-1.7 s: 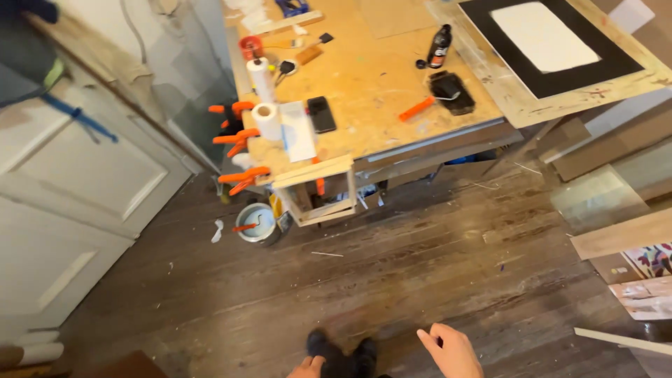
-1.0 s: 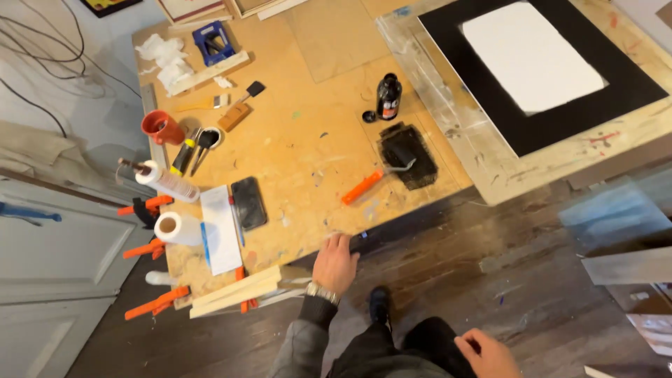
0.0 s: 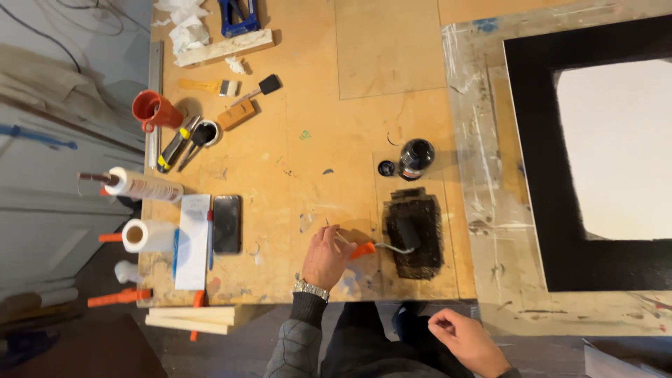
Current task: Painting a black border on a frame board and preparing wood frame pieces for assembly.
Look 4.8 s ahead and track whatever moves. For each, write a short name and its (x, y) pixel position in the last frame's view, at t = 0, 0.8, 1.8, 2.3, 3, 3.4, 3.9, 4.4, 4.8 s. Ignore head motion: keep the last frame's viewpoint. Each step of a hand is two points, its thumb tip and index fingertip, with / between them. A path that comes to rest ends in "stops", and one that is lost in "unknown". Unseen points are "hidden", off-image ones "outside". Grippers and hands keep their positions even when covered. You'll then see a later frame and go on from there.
small paint roller with orange handle: (378, 246) (369, 238) (369, 239) (416, 266) (416, 279) (402, 229) (392, 239) (407, 251) (418, 305)
left hand: (351, 244)/(336, 225) (340, 251)/(339, 223) (338, 254)/(344, 238) (363, 314)/(379, 272) (339, 273)/(344, 246) (332, 241)/(330, 218) (320, 226)/(319, 208) (312, 226)/(311, 207) (309, 229)/(308, 211)
right hand: (431, 326)/(433, 324) (418, 331)/(415, 332) (401, 319)/(396, 318) (397, 288)/(398, 277) (413, 310)/(422, 315) (396, 253)/(406, 261) (387, 262)/(397, 268) (404, 271)/(415, 280) (416, 327)/(423, 331)

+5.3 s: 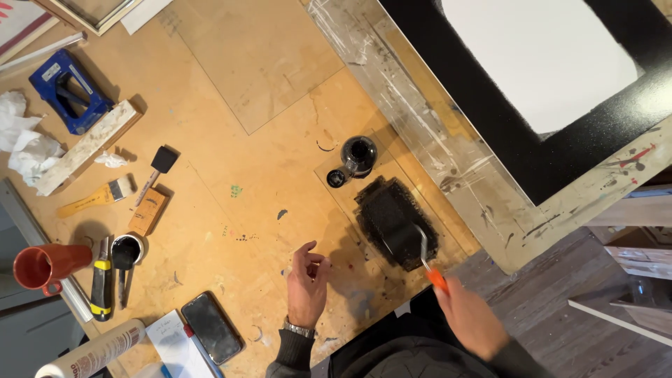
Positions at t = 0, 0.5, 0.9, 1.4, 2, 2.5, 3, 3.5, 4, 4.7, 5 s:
small paint roller with orange handle: (425, 262) (384, 258) (387, 248) (418, 240) (414, 239) (425, 261) stops
glass palette with black ink patch: (395, 219) (395, 219) (395, 219) (395, 219) (395, 219) (395, 219) (393, 224) (400, 238) (405, 239) (406, 242) (403, 238)
small black bottle cap: (336, 178) (336, 178) (336, 178) (336, 178) (336, 178) (336, 178) (336, 178) (336, 178) (354, 208) (347, 190) (356, 188)
left hand: (325, 262)/(313, 244) (315, 202)/(299, 187) (310, 176)/(299, 163) (306, 168)/(297, 154) (309, 167)/(300, 154) (311, 167)/(308, 152) (319, 177)/(319, 162) (326, 198)/(326, 182) (348, 219)/(335, 186) (341, 195)/(335, 177) (348, 197)/(343, 168)
right hand: (439, 291)/(449, 290) (366, 287)/(366, 282) (388, 279)/(393, 270) (428, 268)/(441, 259) (430, 271)/(447, 260) (465, 272)/(455, 265) (462, 274)/(457, 274) (476, 280)/(461, 281) (481, 277)/(463, 271) stops

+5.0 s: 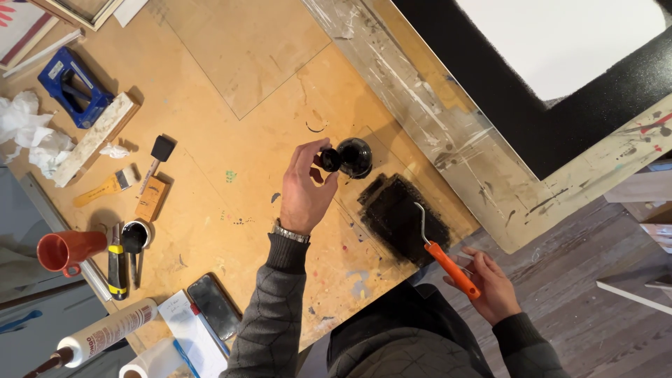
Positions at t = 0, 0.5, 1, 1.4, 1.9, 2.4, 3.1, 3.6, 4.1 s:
small paint roller with orange handle: (425, 240) (425, 240) (425, 240) (425, 240) (425, 240) (425, 240) (425, 240) (429, 258) (437, 264)
glass palette with black ink patch: (401, 216) (401, 216) (402, 218) (402, 218) (402, 219) (405, 220) (403, 228) (405, 233) (414, 239)
black ink bottle: (355, 158) (355, 158) (355, 158) (355, 158) (355, 158) (355, 158) (355, 158) (360, 175) (371, 182)
small black bottle cap: (330, 160) (351, 156) (353, 155) (354, 154) (356, 154) (356, 161) (356, 161) (360, 172) (373, 179)
left hand: (335, 173)/(328, 143) (353, 171)/(352, 146) (362, 177)/(359, 143) (356, 164)/(347, 153) (361, 169)/(340, 153) (318, 165)/(324, 150) (336, 177)/(340, 158) (348, 189)/(349, 159) (355, 195)/(357, 167)
right hand: (483, 255)/(465, 251) (481, 255)/(462, 251) (482, 255)/(464, 250) (483, 257)/(464, 252) (482, 256)/(464, 251) (485, 260)/(466, 252) (485, 270)/(466, 261) (485, 276)/(467, 266) (494, 280)/(475, 270)

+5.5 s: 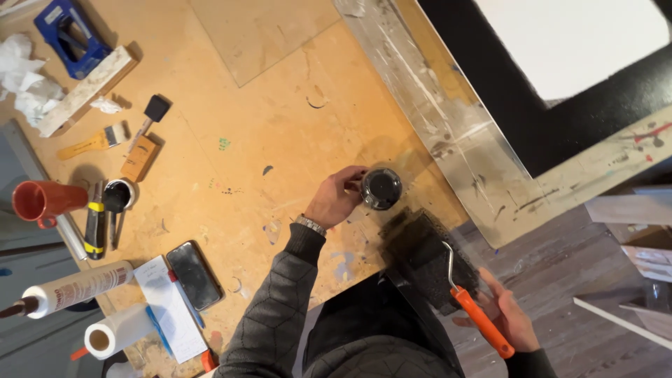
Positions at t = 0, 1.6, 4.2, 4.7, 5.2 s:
small paint roller with orange handle: (453, 286) outside outside stops
glass palette with black ink patch: (428, 257) outside outside stops
black ink bottle: (380, 189) outside outside stops
small black bottle cap: (383, 187) outside hidden hidden outside
left hand: (365, 195)/(370, 173) outside outside outside (342, 21)/(336, 24)
right hand: (509, 291)/(481, 270) outside unknown

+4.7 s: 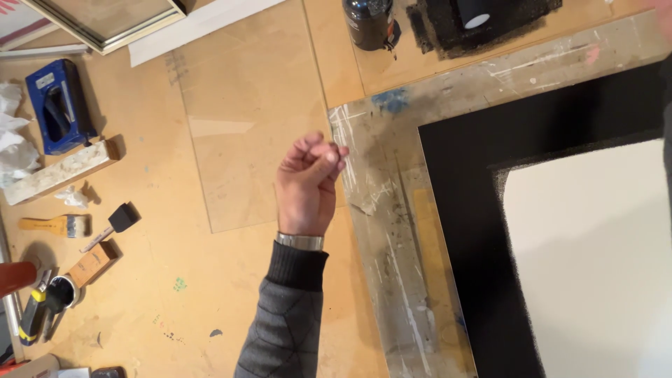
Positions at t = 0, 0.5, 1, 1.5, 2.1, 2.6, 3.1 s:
white board with black painted border: (593, 262) (593, 262) (593, 262) (593, 262) (593, 262) (593, 262) (574, 266)
left hand: (327, 155)/(321, 140) (298, 276)/(289, 280) outside outside outside (448, 368)/(450, 352) (424, 335)/(446, 346)

